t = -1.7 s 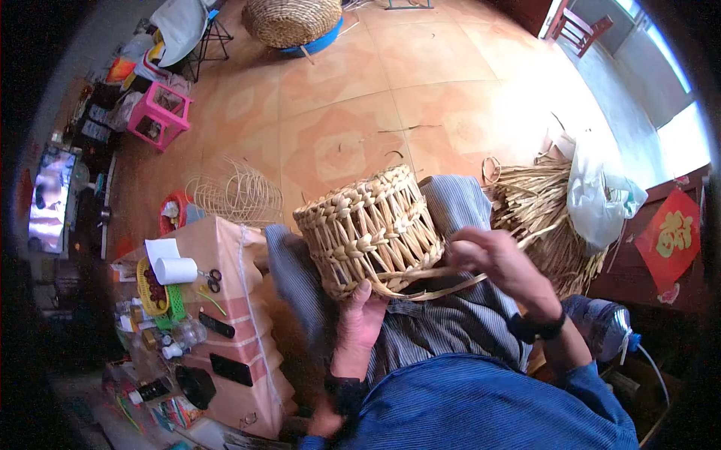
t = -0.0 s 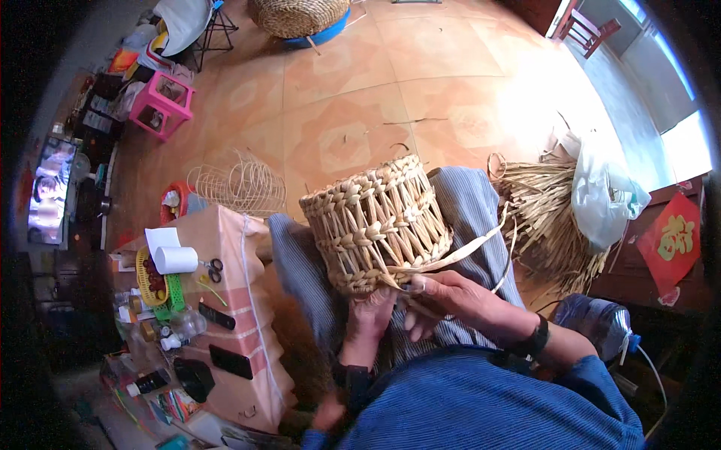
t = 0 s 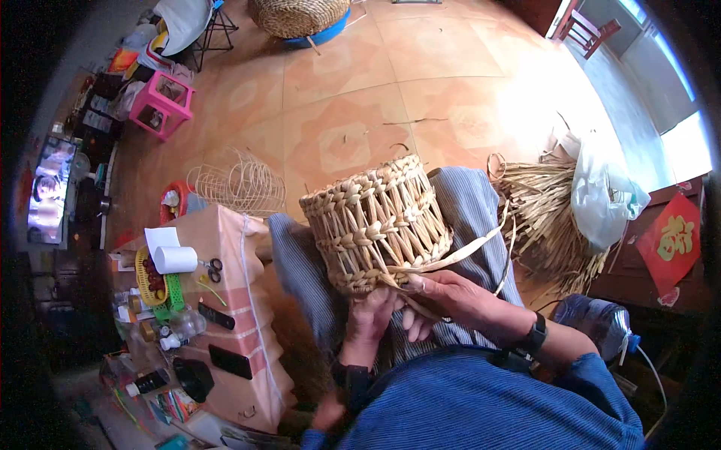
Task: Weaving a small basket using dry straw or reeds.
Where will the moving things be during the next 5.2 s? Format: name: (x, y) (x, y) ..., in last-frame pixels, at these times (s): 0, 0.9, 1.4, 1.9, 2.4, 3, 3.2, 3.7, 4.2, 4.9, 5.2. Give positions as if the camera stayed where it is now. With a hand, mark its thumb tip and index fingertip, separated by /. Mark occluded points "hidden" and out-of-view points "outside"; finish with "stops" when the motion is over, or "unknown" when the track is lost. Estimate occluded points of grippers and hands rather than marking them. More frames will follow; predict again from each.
long flat straw weaving strand: (434, 308) (424, 270) hidden hidden hidden hidden hidden hidden hidden hidden hidden
left hand: (383, 288)/(378, 260) (389, 284)/(371, 246) (404, 272)/(400, 254) (414, 257)/(395, 246) (419, 259)/(407, 245) (397, 255)/(401, 235) (397, 257)/(406, 236) (413, 259)/(402, 239) (407, 254)/(393, 234) stops
right hand: (413, 279)/(400, 308) (419, 260)/(429, 254) (420, 257)/(433, 250) (405, 248)/(415, 241) (409, 259)/(411, 249) (413, 263)/(405, 245) (417, 255)/(413, 240) (423, 248)/(424, 241) (420, 251)/(422, 246) (412, 251)/(414, 243) (414, 251)/(422, 247)

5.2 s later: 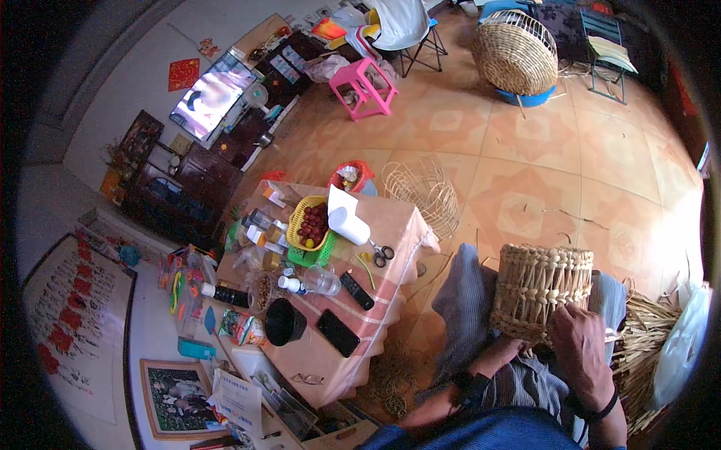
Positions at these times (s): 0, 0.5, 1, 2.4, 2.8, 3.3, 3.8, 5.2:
long flat straw weaving strand: hidden hidden (563, 342) (549, 332) (611, 333) (579, 351) (591, 347) (562, 325)
left hand: (538, 328)/(535, 304) (534, 332)/(533, 307) (524, 338)/(527, 311) (524, 339)/(535, 311) (519, 344)/(518, 307) (519, 329)/(521, 309) (521, 325)/(521, 304) (531, 328)/(528, 300)
right hand: (557, 326)/(565, 325) (551, 333)/(556, 328) (577, 331)/(578, 323) (552, 334)/(558, 321) (648, 343)/(654, 337) (629, 368)/(634, 366) (651, 354)/(655, 348) (567, 328)/(575, 321)

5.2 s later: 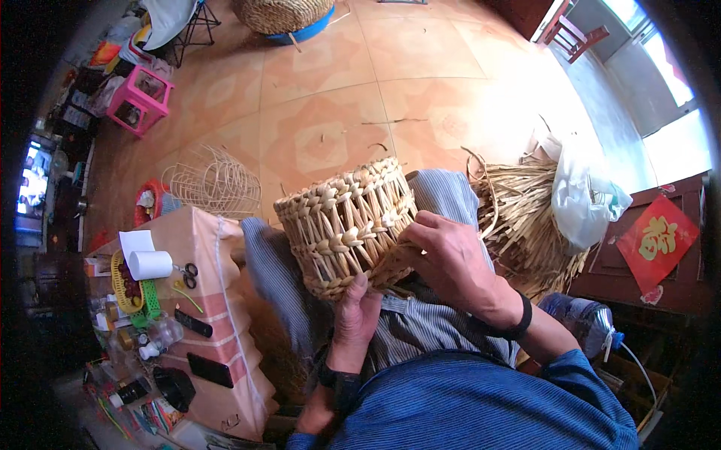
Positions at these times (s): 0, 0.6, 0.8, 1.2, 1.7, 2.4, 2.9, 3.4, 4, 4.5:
small woven straw basket: (347, 228) (359, 225) (360, 226) (365, 218) (358, 226) (357, 227) (357, 227) (357, 227) (363, 222) (364, 226)
left hand: (363, 274)/(348, 241) (391, 281)/(389, 255) (395, 273)/(389, 245) (400, 262)/(391, 239) unknown
right hand: (405, 256)/(411, 244) (400, 248)/(407, 238) (398, 242)/(404, 234) (407, 248)/(409, 242) (421, 248)/(421, 239) (415, 246)/(416, 241) (414, 247)/(417, 244) (414, 249)/(419, 247) (409, 243)/(419, 240) (430, 239)/(431, 231)

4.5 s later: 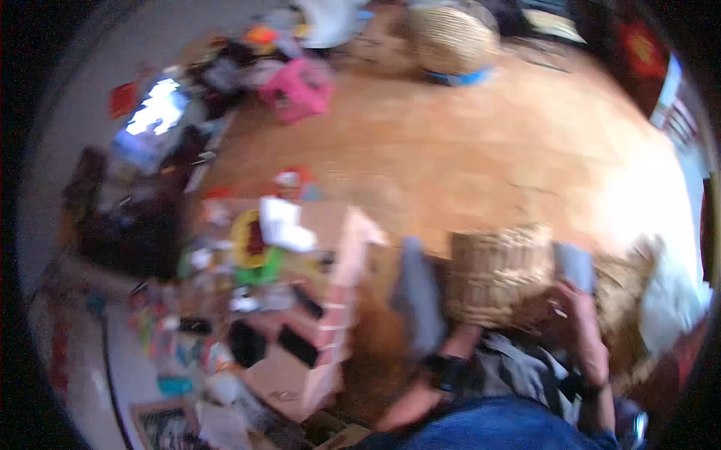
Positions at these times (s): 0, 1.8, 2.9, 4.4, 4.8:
small woven straw basket: (501, 276) (495, 274) (494, 274) (486, 277) (492, 279)
long flat straw weaving strand: hidden hidden (561, 298) (524, 328) (555, 328)
right hand: (548, 300)/(549, 294) (530, 310)/(537, 303) (618, 268)/(622, 252) (539, 326)/(548, 326) (512, 348)/(520, 339)

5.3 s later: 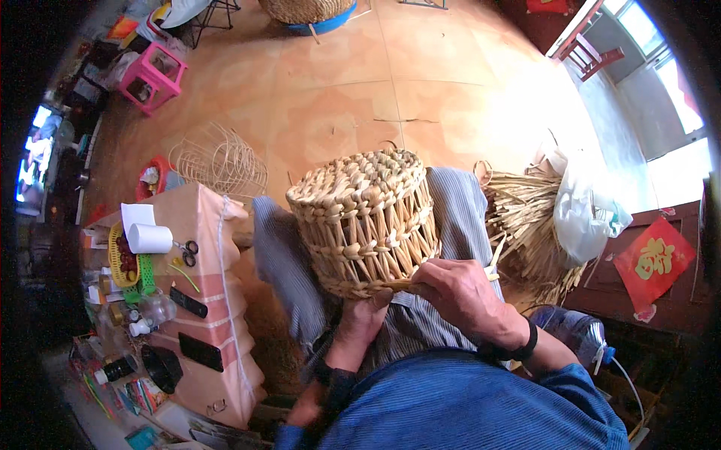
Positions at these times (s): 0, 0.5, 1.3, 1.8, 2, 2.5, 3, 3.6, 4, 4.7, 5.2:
long flat straw weaving strand: (415, 285) hidden hidden hidden hidden hidden hidden hidden hidden hidden (377, 259)
left hand: (393, 293)/(388, 269) (406, 280)/(398, 259) (404, 281)/(406, 265) unknown
right hand: (415, 289)/(427, 283) (405, 267)/(423, 263) (408, 263)/(405, 256) (421, 263)/(424, 261) (420, 270)/(419, 260) (418, 274)/(415, 262) (415, 254)/(416, 250) (411, 250)/(409, 244) (405, 252)/(409, 243) (420, 224)/(412, 220) (396, 256)/(398, 241)

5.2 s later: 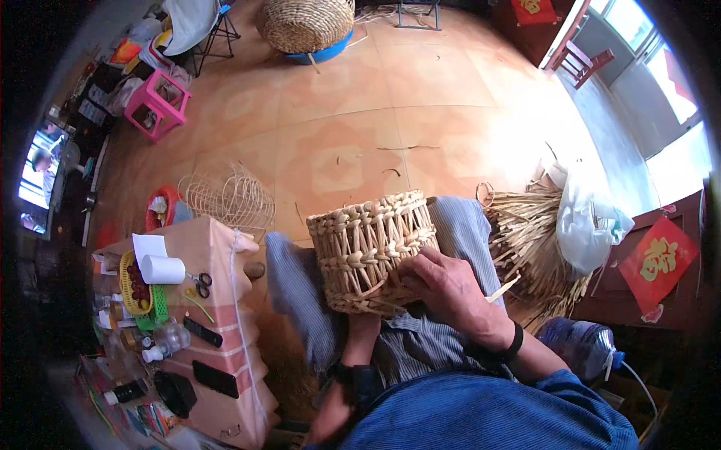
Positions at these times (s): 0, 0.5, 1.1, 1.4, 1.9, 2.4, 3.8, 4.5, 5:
long flat straw weaving strand: (389, 287) (379, 291) (417, 301) (478, 282) (437, 301) (408, 284) (475, 266) (482, 267) (420, 276)
left hand: (390, 295)/(380, 269) (392, 301)/(383, 274) (370, 311)/(357, 286) (355, 313)/(348, 279) (374, 321)/(355, 276) (406, 298)/(397, 273) (400, 288)/(383, 258) (401, 292)/(386, 256) (391, 293)/(382, 266)
right hand: (407, 283)/(408, 269) (409, 294)/(403, 277) (445, 320)/(440, 305) (560, 265)/(560, 262) (468, 285)/(472, 269) (423, 283)/(428, 272) (409, 285)/(406, 274) (409, 287)/(409, 277) (422, 256)/(411, 230)

